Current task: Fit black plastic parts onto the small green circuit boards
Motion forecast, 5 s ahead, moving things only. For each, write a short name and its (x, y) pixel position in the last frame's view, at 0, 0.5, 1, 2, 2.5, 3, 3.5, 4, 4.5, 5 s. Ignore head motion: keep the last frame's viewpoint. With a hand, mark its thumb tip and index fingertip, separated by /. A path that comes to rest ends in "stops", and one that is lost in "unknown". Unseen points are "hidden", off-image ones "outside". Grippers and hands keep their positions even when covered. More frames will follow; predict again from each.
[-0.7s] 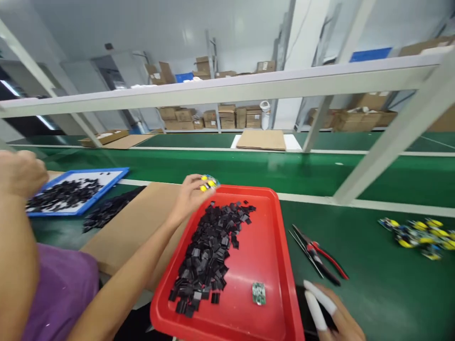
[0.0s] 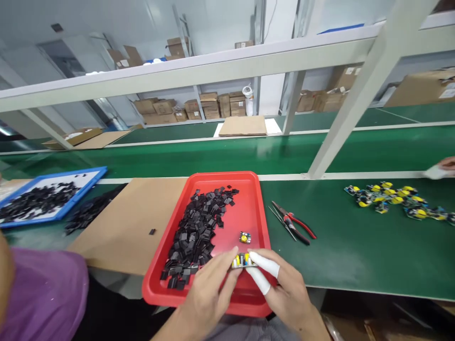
green circuit board with yellow component: (245, 263) (244, 264) (257, 261) stops
green circuit board with yellow component: (242, 260) (229, 264) (230, 276) (240, 283) (246, 287) (217, 261) (239, 258) (241, 262) stops
small black plastic part: hidden hidden hidden hidden (263, 261) (256, 261) (248, 261) (246, 265) stops
left hand: (237, 275)/(242, 253) (233, 270)/(236, 264) (236, 285)/(240, 276) (224, 272)/(232, 277) (258, 300)/(258, 287) (222, 258)/(231, 251) (240, 275)/(239, 252) (243, 278)/(243, 259) (242, 280)/(246, 264) (244, 280)/(247, 263)
right hand: (257, 272)/(251, 257) (256, 255)/(246, 245) (222, 228)/(223, 229) (244, 271)/(225, 266) (275, 270)/(270, 263) unknown

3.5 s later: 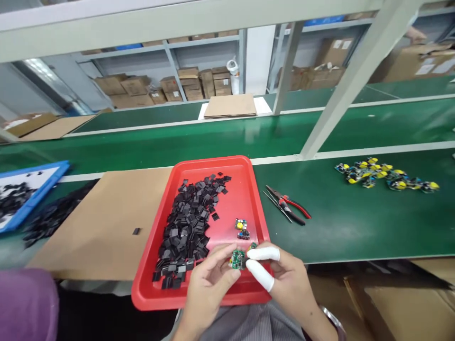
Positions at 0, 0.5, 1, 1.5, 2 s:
left hand: (239, 270)/(236, 247) (242, 273)/(241, 254) (241, 274)/(245, 259) (243, 273)/(245, 256) (235, 272)/(239, 252)
right hand: (253, 263)/(250, 261) (249, 267)/(248, 266) (252, 267)/(248, 270) (246, 262)/(245, 259) (249, 273)/(243, 258)

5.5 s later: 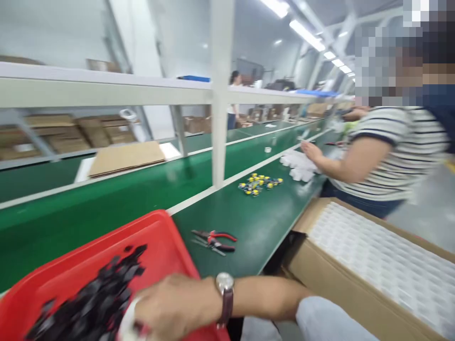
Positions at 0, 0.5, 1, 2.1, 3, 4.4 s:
small black plastic part: hidden hidden (208, 303) outside outside outside

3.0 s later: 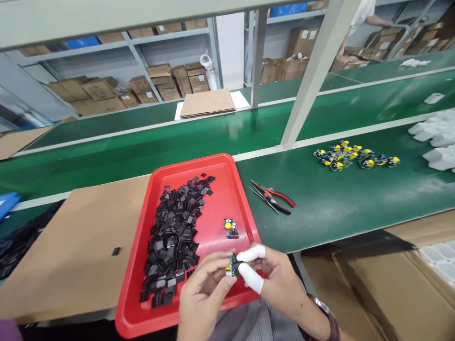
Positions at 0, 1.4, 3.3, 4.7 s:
green circuit board with yellow component: (232, 265) (234, 264) (345, 166) hidden
green circuit board with yellow component: (232, 234) (232, 234) (232, 234) (228, 264)
left hand: (232, 276)/(230, 263) (235, 280)/(237, 274) (234, 280)/(236, 262) (222, 256)/(221, 254)
right hand: (241, 267)/(238, 264) (242, 266)/(238, 264) (337, 165)/(332, 171) (230, 249)/(227, 256)

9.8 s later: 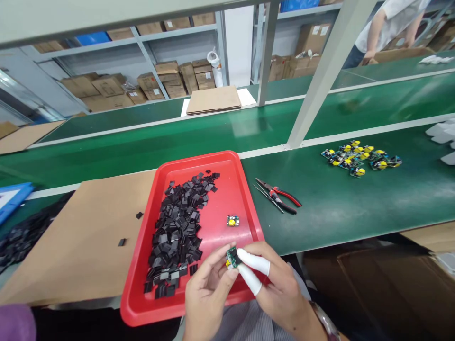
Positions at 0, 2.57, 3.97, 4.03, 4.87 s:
green circuit board with yellow component: (233, 221) (233, 221) (239, 268) (240, 268) (213, 258)
left hand: (235, 269)/(230, 249) (265, 298)/(267, 290) (236, 276)/(239, 272) (237, 276)/(240, 273) (200, 261)/(205, 245)
right hand: (247, 269)/(239, 255) (244, 222)/(236, 213) (201, 234)/(198, 234) (202, 239)/(199, 239) (232, 248)/(224, 244)

